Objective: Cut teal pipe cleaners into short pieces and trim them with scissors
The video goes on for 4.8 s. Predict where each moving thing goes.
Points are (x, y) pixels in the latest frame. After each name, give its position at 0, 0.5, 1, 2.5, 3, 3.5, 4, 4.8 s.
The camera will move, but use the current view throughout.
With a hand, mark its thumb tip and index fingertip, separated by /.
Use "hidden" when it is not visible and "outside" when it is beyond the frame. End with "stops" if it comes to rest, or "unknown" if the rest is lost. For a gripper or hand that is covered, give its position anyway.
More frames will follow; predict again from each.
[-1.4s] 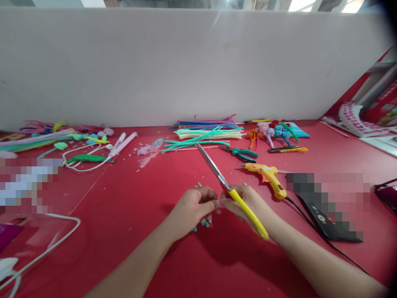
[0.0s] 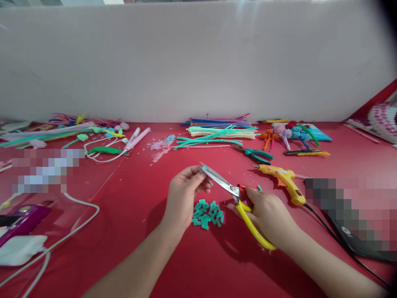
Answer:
scissors with yellow and red handles: (238, 195) (238, 194) (244, 184) (239, 193) (239, 193) (238, 193) (250, 184) (243, 189)
short teal pipe cleaner piece: (203, 168) (203, 167) (212, 173) (205, 168) (203, 167) (203, 167) (228, 189) (219, 178)
left hand: (205, 174)/(208, 175) (205, 174)/(207, 174) (211, 176)/(214, 178) (207, 175)/(209, 174) (206, 174)/(209, 174) (206, 173)/(209, 172) (228, 191)/(231, 197) (220, 184)/(221, 185)
right hand: (236, 205)/(249, 207) (236, 205)/(250, 208) (242, 195)/(254, 197) (238, 203)/(251, 204) (238, 202)/(251, 205) (238, 202)/(252, 206) (239, 193)/(241, 197) (239, 201)/(250, 201)

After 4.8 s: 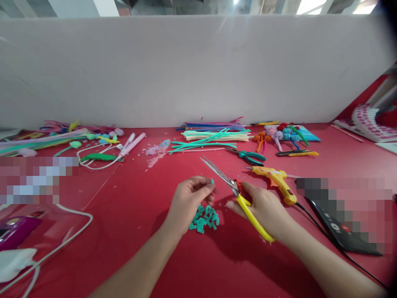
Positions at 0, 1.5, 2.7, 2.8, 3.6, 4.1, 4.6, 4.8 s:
scissors with yellow and red handles: (237, 191) (232, 196) (244, 186) (245, 185) (232, 194) stops
short teal pipe cleaner piece: (212, 182) (196, 171) (225, 197) (229, 201) (198, 172) (196, 171) stops
left hand: (214, 187)/(214, 188) (199, 177)/(202, 178) (224, 197)/(228, 204) (228, 202)/(231, 210) (200, 179)/(201, 178) stops
right hand: (234, 204)/(244, 203) (231, 207)/(246, 210) (234, 196)/(235, 200) (234, 198)/(236, 203) (231, 207)/(243, 206) (228, 207)/(242, 209) stops

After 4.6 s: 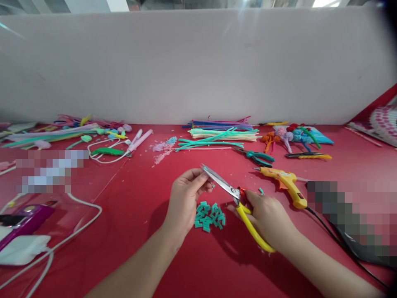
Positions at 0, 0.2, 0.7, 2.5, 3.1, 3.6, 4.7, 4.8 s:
scissors with yellow and red handles: (239, 196) (239, 196) (242, 194) hidden (230, 188) (220, 177) (208, 173) (208, 173)
left hand: (207, 176)/(208, 176) (207, 176)/(208, 176) (207, 175)/(209, 175) (225, 188)/(223, 197) (247, 207)/(246, 200) (233, 192)/(233, 184) (214, 182)/(217, 177) (214, 181)/(216, 177)

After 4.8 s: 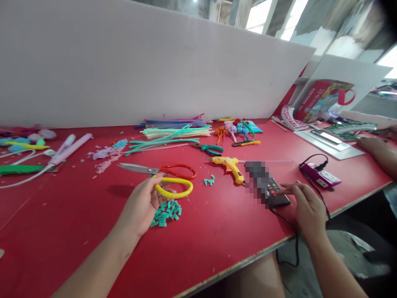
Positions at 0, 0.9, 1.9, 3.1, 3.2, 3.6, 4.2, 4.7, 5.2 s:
right hand: (298, 189)/(288, 190) (283, 188)/(286, 182) unknown

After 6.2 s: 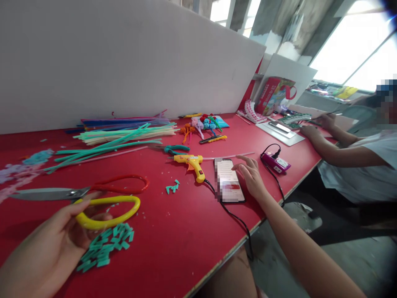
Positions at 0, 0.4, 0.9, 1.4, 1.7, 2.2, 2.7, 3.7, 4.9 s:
scissors with yellow and red handles: (83, 195) (82, 195) (82, 195) (82, 195) (81, 194) (78, 194) (72, 196) (127, 176) (154, 164)
black smartphone: (228, 180) (228, 180) (228, 180) (228, 180) (228, 180) (228, 180) (225, 178) (242, 176) (242, 176)
left hand: (95, 211)/(101, 192) (96, 212)/(100, 194) (95, 212)/(100, 192) (93, 211)/(99, 192) (92, 208)/(99, 192) (87, 207)/(93, 192) (84, 206)/(86, 193) (86, 209)/(102, 195) (130, 189)/(122, 165)
right hand: (243, 167)/(234, 170) (248, 167)/(238, 172) (242, 169)/(232, 169) (245, 172)/(236, 180) (252, 169)/(241, 172) (231, 187)/(242, 166) (224, 188)/(234, 164) (136, 192)/(145, 187) (160, 182)/(164, 179)

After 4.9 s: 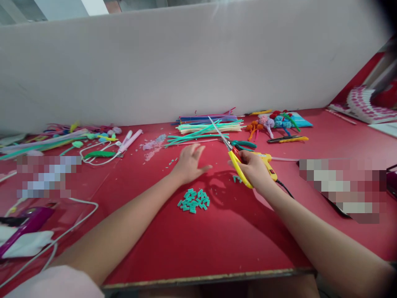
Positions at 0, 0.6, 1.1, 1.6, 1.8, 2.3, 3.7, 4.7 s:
scissors with yellow and red handles: (231, 149) (227, 155) (227, 156) (226, 158) (218, 165) (214, 160) (224, 181) (225, 183)
short teal pipe cleaner piece: hidden hidden hidden (195, 185) (208, 182) hidden (189, 159) (187, 158)
left hand: (208, 165)/(204, 146) (191, 182)/(192, 184) (188, 186)/(189, 191) (193, 185)/(193, 188) (204, 184)/(205, 186) (205, 168)/(206, 168) (192, 165)/(193, 163) (190, 164)/(192, 163)
right hand: (234, 165)/(236, 163) (231, 169)/(236, 169) (230, 170)/(236, 170) (227, 172)/(231, 172) (217, 183)/(221, 179) (220, 177)/(224, 171) (226, 192)/(235, 188) (226, 192)/(235, 190)

